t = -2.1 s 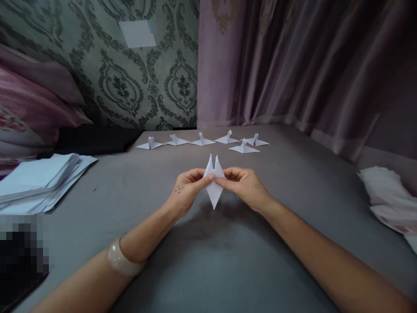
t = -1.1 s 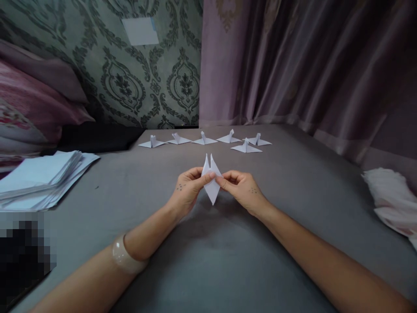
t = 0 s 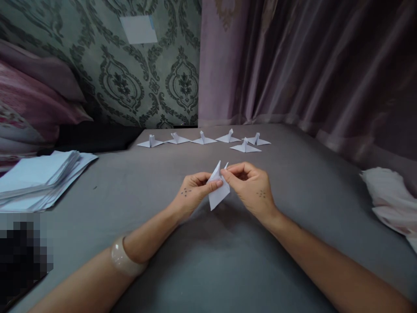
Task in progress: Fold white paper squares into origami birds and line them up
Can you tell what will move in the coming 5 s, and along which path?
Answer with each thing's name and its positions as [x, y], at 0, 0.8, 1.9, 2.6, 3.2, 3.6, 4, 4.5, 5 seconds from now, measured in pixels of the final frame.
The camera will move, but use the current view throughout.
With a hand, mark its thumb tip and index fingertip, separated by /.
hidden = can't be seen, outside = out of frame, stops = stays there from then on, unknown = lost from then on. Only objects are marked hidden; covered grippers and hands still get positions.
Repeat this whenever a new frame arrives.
white origami bird: [218, 187] [219, 191] [217, 191] [214, 195] stops
left hand: [222, 182]/[222, 182] [224, 186]/[224, 187] [218, 178]/[218, 182] [209, 187]/[209, 180] [205, 198]/[210, 197] [208, 192]/[206, 195] [207, 190]/[204, 196] [208, 191]/[204, 195] [206, 191]/[208, 192]
right hand: [223, 170]/[227, 174] [224, 170]/[225, 173] [216, 176]/[213, 176] [218, 188]/[218, 184] [225, 198]/[218, 196] [221, 191]/[222, 196] [220, 190]/[222, 194] [220, 190]/[224, 194] [221, 191]/[217, 192]

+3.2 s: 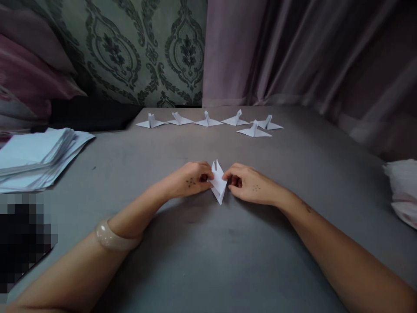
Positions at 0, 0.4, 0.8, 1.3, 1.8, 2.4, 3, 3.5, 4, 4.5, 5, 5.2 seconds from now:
white origami bird: [218, 182] [218, 182] [218, 180] [218, 180] [218, 182] [218, 182] [219, 181] [216, 184] [219, 168] [226, 165] [220, 173] [219, 171]
left hand: [209, 184]/[214, 183] [213, 178]/[210, 181] [211, 175]/[207, 182] [212, 177]/[208, 180] [210, 177]/[213, 178] [202, 191]/[210, 190] [214, 177]/[207, 182] [210, 178]/[227, 166] [210, 164]/[212, 160] [216, 165]/[216, 162] [211, 182]/[213, 185] [212, 179]/[211, 182]
right hand: [231, 185]/[223, 182] [226, 178]/[227, 182] [225, 176]/[227, 180] [225, 176]/[229, 180] [226, 177]/[222, 178] [230, 185]/[220, 188] [234, 178]/[229, 179] [225, 176]/[221, 173] [230, 153]/[231, 152] [230, 166]/[222, 166] [230, 183]/[224, 182] [227, 177]/[227, 181]

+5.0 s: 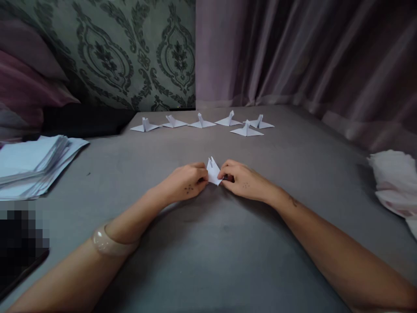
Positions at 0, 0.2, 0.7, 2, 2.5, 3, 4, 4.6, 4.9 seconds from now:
left hand: [205, 181]/[208, 184] [206, 179]/[206, 182] [207, 175]/[203, 182] [209, 177]/[218, 175] [207, 180]/[215, 181] [199, 192]/[206, 182] [207, 171]/[207, 173] [209, 183]/[209, 173] [208, 182]/[207, 176]
right hand: [224, 181]/[218, 181] [221, 176]/[221, 180] [220, 172]/[222, 177] [222, 172]/[221, 172] [224, 178]/[214, 180] [221, 194]/[209, 183] [227, 172]/[219, 165] [213, 186]/[218, 168] [212, 186]/[219, 171]

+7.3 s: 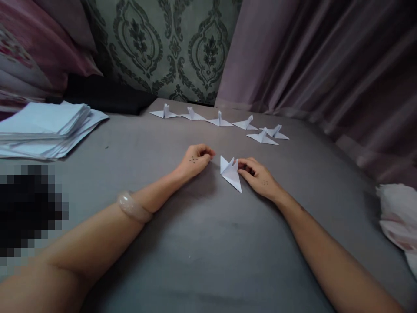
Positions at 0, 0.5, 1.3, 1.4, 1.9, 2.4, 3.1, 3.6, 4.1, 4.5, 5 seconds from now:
white origami bird: [230, 173] [231, 174] [230, 174] [229, 176] [230, 176] [230, 176] [232, 176] [231, 175] [232, 174] [224, 167] [226, 167]
left hand: [207, 158]/[215, 156] [227, 176]/[228, 169] [229, 171]/[227, 171] [229, 172]/[227, 172] [230, 171]/[227, 173] [231, 172]/[230, 173] [232, 172]/[227, 178] [233, 172]/[227, 178] [234, 170]/[229, 177] [225, 164]/[221, 164] [225, 167]/[221, 168]
right hand: [241, 170]/[233, 163] [241, 172]/[234, 164] [239, 173]/[236, 170] [239, 173]/[235, 170] [232, 165]/[231, 171] [234, 165]/[234, 172] [233, 166]/[236, 174] [232, 167]/[236, 173] [233, 166]/[239, 171] [240, 158]/[241, 165] [233, 166]/[228, 165]

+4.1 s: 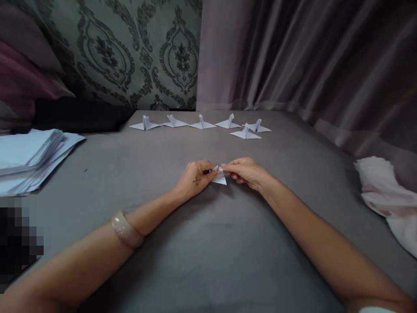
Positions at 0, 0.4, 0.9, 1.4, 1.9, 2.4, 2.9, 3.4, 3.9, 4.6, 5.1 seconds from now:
white origami bird: [219, 175] [210, 169] [212, 169] [214, 169] [214, 169] [212, 170] [212, 176] stops
left hand: [219, 171]/[217, 178] [211, 166]/[207, 167] [211, 169]/[208, 171] [200, 169]/[206, 165] [201, 172]/[203, 170] [200, 169]/[200, 154] [214, 170]/[213, 167] [214, 169]/[215, 168] [217, 169]/[219, 170] stops
right hand: [219, 166]/[225, 171] [224, 158]/[226, 164] [218, 167]/[214, 166] [224, 169]/[224, 161] [234, 163]/[227, 157] [216, 174]/[218, 174] [219, 174]/[218, 169] [218, 169]/[217, 169] [217, 162]/[218, 171] [218, 167]/[219, 169] [218, 168]/[219, 171]

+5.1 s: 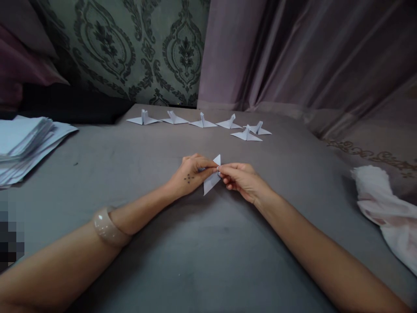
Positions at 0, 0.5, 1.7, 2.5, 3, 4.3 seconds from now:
left hand: [217, 169]/[222, 170] [218, 168]/[221, 169] [220, 171]/[222, 172] [219, 171]/[221, 173] [220, 171]/[221, 173] [204, 173]/[205, 160]
right hand: [218, 169]/[219, 172] [218, 168]/[219, 171] [219, 170]/[221, 175] [224, 176]/[222, 173] [223, 174]/[221, 177] [225, 179]/[217, 179]

